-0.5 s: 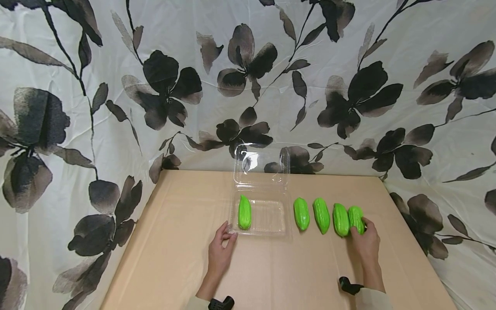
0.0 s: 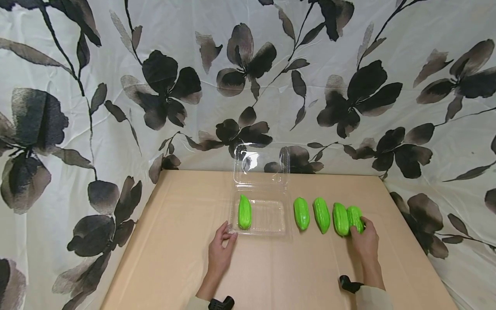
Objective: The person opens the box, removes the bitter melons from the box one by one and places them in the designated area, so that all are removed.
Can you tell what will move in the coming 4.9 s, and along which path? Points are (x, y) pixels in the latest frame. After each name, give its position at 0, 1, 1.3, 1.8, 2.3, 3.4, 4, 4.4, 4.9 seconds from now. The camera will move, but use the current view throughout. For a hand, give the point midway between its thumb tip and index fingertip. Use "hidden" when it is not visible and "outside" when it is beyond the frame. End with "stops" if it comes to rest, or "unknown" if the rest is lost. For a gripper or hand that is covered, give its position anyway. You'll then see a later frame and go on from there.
right hand: (360, 224) (361, 220) (361, 220) (360, 216) (358, 214) (350, 213) (344, 210) (339, 209) (334, 208)

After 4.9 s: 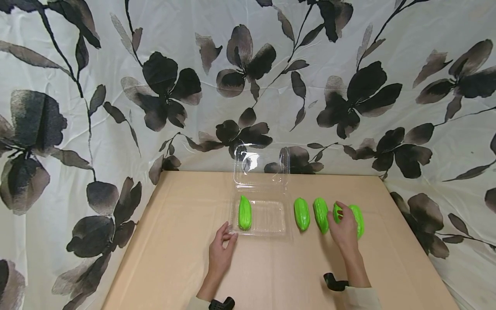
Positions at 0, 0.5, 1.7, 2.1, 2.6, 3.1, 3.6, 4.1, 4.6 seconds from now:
right hand: (334, 208) (328, 207) (317, 207) (316, 208) (315, 209) (313, 210) (308, 209) (297, 207) (287, 206)

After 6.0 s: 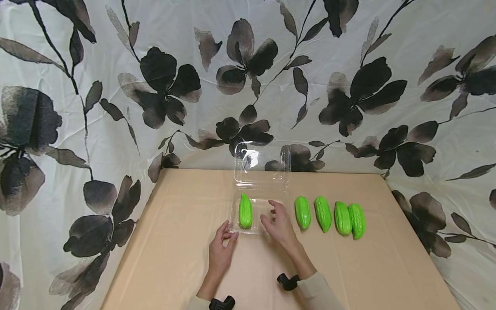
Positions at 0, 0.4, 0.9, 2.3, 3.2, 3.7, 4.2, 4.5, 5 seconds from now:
green bitter melon: (246, 212) (246, 212) (246, 212) (244, 211) (242, 210) (243, 209) (246, 207) (248, 206) (254, 205)
right hand: (265, 209) (259, 210) (253, 211) (241, 212) (241, 214) (243, 213) (247, 211) (249, 211) (254, 210)

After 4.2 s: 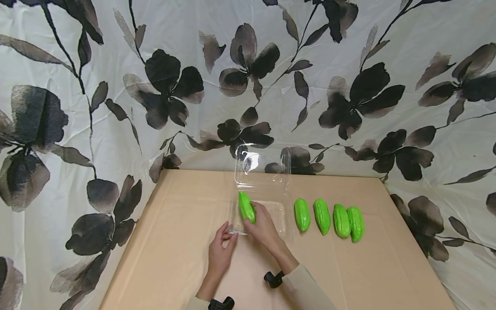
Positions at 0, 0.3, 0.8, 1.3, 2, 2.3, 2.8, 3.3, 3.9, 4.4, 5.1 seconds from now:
green bitter melon: (246, 208) (249, 207) (254, 206) (258, 207) (264, 208) (265, 208) (267, 209) (266, 212) (265, 214) (265, 214) (269, 210)
right hand: (247, 212) (250, 211) (254, 210) (258, 211) (264, 212) (266, 213) (268, 214) (267, 216) (267, 218) (267, 218) (270, 216)

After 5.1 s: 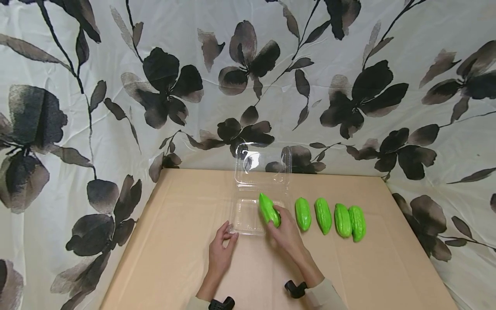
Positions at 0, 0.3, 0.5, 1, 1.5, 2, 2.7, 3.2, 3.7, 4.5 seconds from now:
green bitter melon: (269, 210) (271, 209) (273, 207) (281, 204) (295, 201) (310, 201) (333, 201) (352, 203) (366, 208) (378, 214)
right hand: (271, 215) (273, 214) (274, 213) (284, 210) (297, 207) (314, 206) (337, 208) (356, 210) (369, 215) (383, 221)

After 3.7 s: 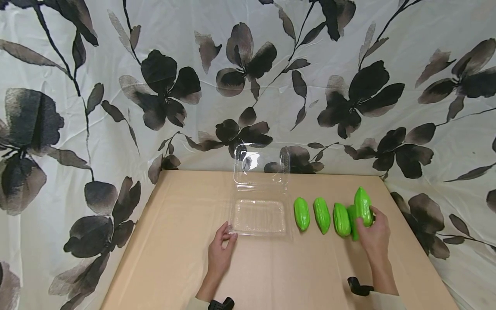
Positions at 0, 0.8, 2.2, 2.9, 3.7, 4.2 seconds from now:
green bitter melon: (363, 207) (376, 213) (369, 218) stops
right hand: (367, 214) (381, 220) (375, 226) (377, 226) (377, 220) (366, 213)

